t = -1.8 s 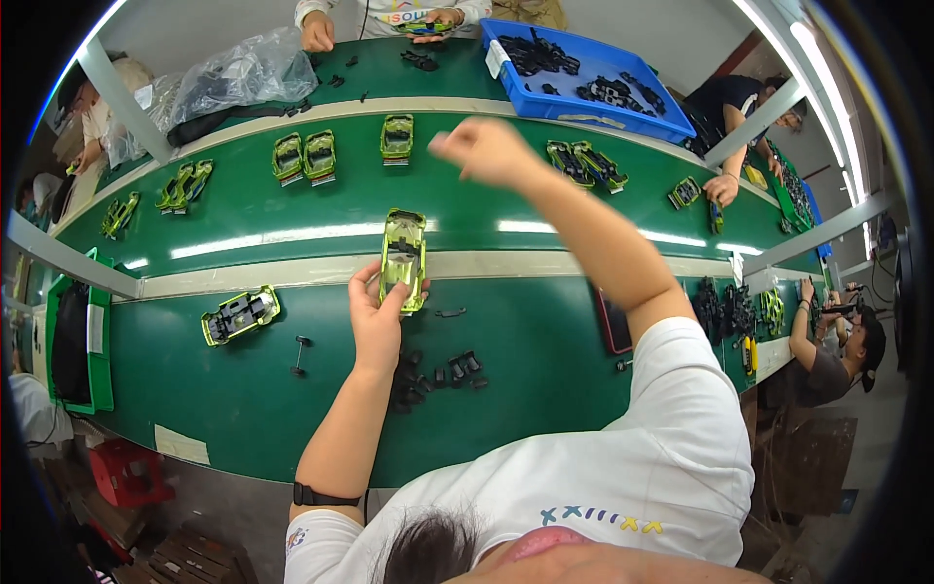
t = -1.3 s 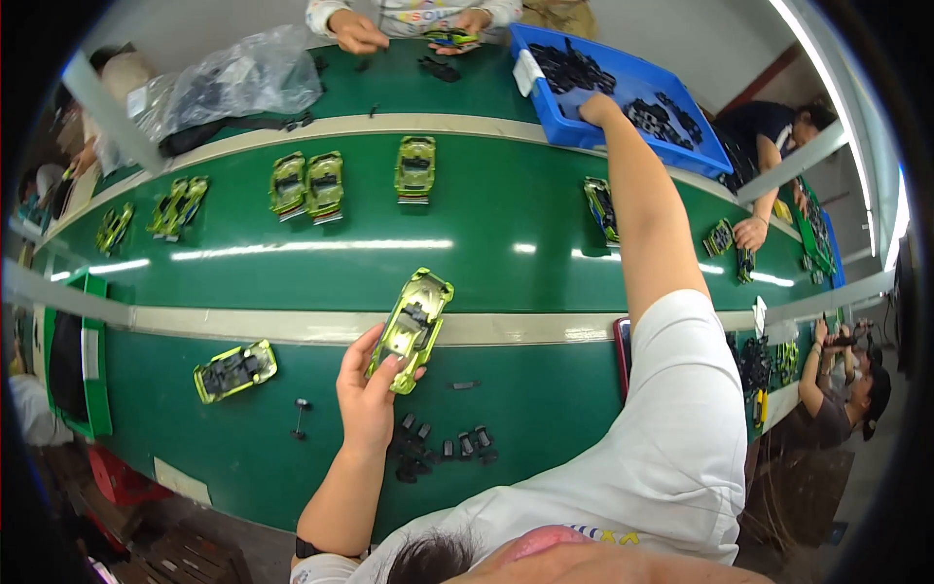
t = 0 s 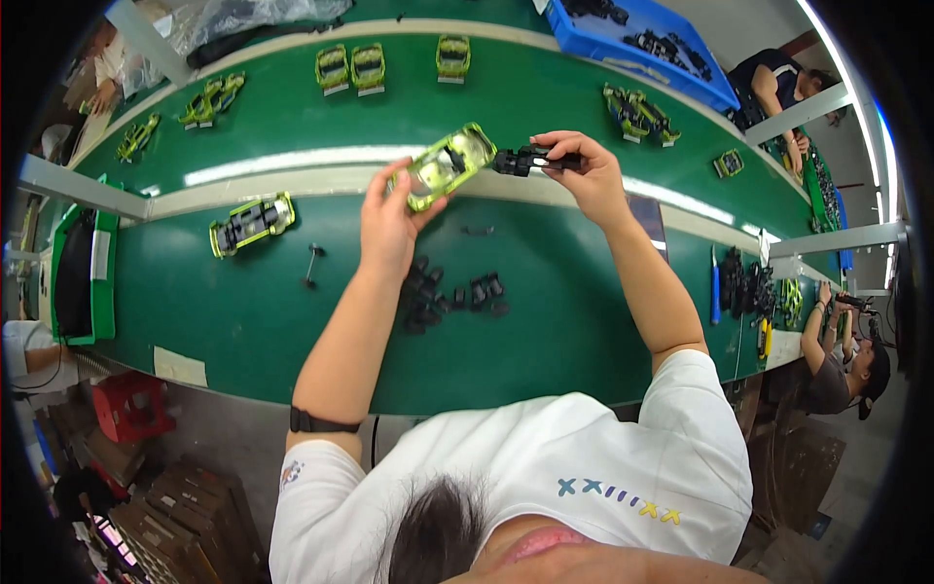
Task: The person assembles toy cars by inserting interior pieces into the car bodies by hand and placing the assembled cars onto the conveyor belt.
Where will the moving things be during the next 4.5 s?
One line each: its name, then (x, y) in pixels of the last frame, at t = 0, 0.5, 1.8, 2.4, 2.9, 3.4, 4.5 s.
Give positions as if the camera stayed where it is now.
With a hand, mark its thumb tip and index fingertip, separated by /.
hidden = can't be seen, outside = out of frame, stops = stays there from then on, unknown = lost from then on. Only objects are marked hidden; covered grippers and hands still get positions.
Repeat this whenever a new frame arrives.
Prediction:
lime green toy car body: (448, 165) (438, 167) (481, 212) (481, 208) (482, 213) (411, 164) (473, 193)
black plastic car interior: (531, 161) (538, 211) (476, 211) (475, 209) (476, 215) (407, 166) (468, 193)
left hand: (400, 171)/(407, 158) (389, 167)/(402, 157) (457, 213)/(459, 188) (450, 215)/(450, 188) (455, 216)/(458, 190) (388, 177)/(386, 160) (436, 203)/(434, 181)
right hand: (545, 167)/(549, 156) (552, 237)/(556, 208) (511, 230)/(499, 203) (514, 188)/(515, 169) (502, 196)/(508, 196) (498, 250)/(496, 230) (509, 206)/(512, 180)

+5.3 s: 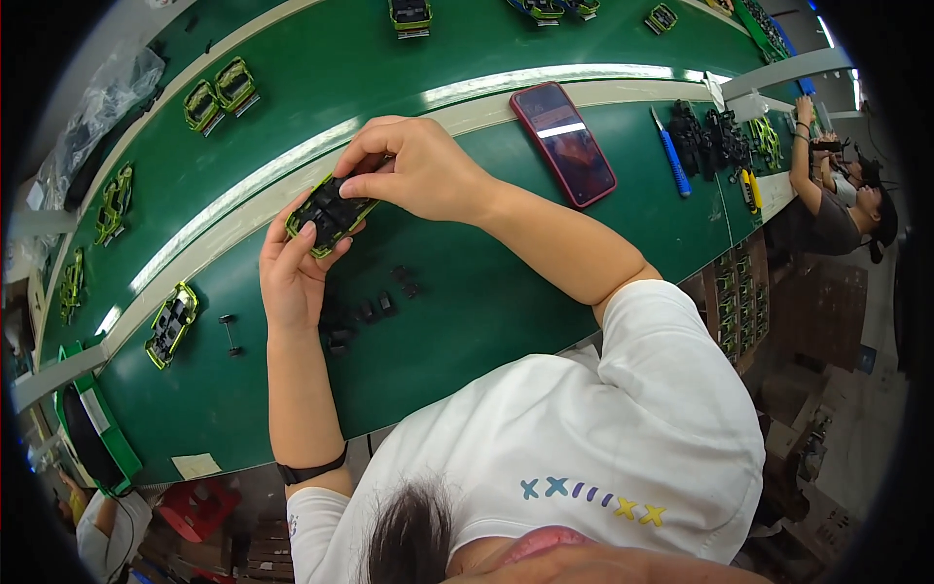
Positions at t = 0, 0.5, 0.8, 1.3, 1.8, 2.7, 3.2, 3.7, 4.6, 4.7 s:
lime green toy car body: (339, 204) (339, 204) (344, 193) (348, 193) (329, 188) (331, 180) (327, 182) (334, 180) (342, 181) (343, 180)
black plastic car interior: (334, 209) (335, 209) (341, 197) (342, 199) (325, 194) (328, 187) (325, 189) (332, 187) stops
right hand: (348, 191)/(345, 174) (351, 177)/(358, 160) (352, 147)/(363, 104) (352, 177)/(356, 146) (351, 178)/(360, 150) (354, 176)/(362, 166) (346, 184)/(354, 166) (356, 160)/(364, 129) (350, 169)/(366, 117) (350, 167)/(366, 116)

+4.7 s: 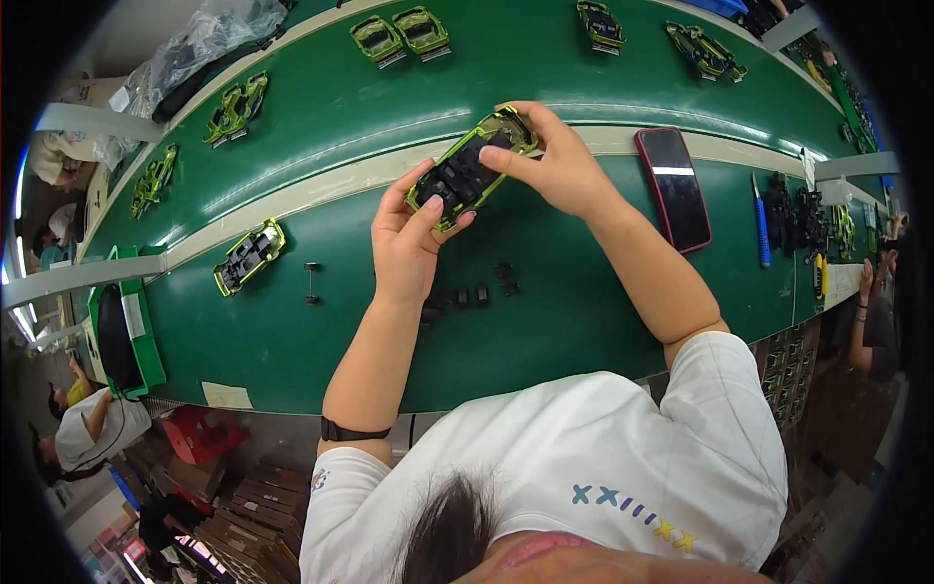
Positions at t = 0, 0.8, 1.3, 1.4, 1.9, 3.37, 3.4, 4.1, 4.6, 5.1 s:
lime green toy car body: (471, 166) (473, 170) (460, 160) (466, 158) (467, 160) (473, 164) (473, 165) (479, 172) (459, 162) (454, 155)
black plastic car interior: (466, 172) (470, 178) (458, 167) (464, 165) (465, 167) (468, 171) (468, 171) (472, 180) (454, 168) (458, 153)
left hand: (435, 197)/(428, 162) (460, 204)/(443, 164) (440, 200)/(421, 162) (443, 199)/(423, 162) (449, 199)/(429, 161) (452, 206)/(435, 164) (451, 205)/(435, 163) (454, 208)/(441, 167) (428, 193)/(425, 160) (471, 202)/(434, 161)
right hand: (483, 157)/(502, 113) (487, 157)/(498, 154) (478, 165)/(486, 158) (482, 163)/(488, 158) (488, 158)/(496, 154) (483, 162)/(501, 124) (483, 162)/(502, 122) (480, 152)/(494, 129) (494, 121)/(508, 108) (440, 166)/(495, 146)

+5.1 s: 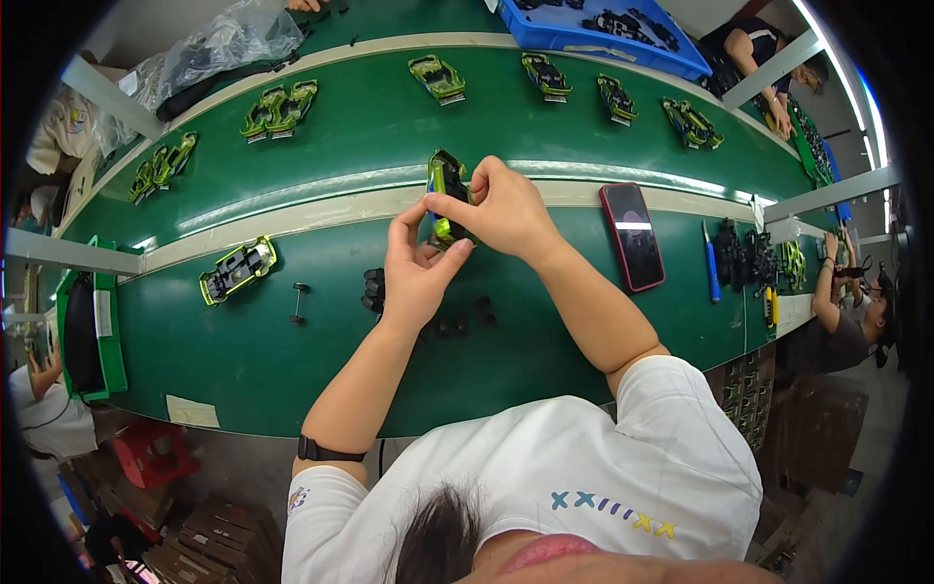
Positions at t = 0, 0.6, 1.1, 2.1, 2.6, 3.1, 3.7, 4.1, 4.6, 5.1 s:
lime green toy car body: (447, 197) (502, 77) (525, 90) stops
black plastic car interior: (452, 196) (502, 72) (511, 78) (529, 91) stops
lime green toy car body: (436, 79) (436, 79) (424, 76) (349, 195) (375, 184) (378, 194) (373, 192) (394, 181) (404, 201) (430, 226)
black plastic car interior: hidden hidden hidden hidden hidden hidden outside (527, 240) (530, 229) (456, 220)
left hand: (457, 240)/(427, 202) (431, 228)/(422, 205) (422, 221)/(428, 213) (342, 200)/(336, 182) (345, 211)/(344, 189) (340, 224)/(341, 201) (345, 224)/(343, 200) (360, 199)/(362, 174) (372, 206)/(374, 179) (379, 202)/(417, 198)
right hand: (433, 206)/(479, 194) (490, 88)/(519, 68) (441, 69)/(470, 47) (415, 200)/(423, 170) (552, 110)/(560, 108) (546, 20)/(551, 18) (539, 14)/(545, 4) (553, 217)/(530, 209) (517, 250)/(550, 222) (491, 241)/(479, 206)

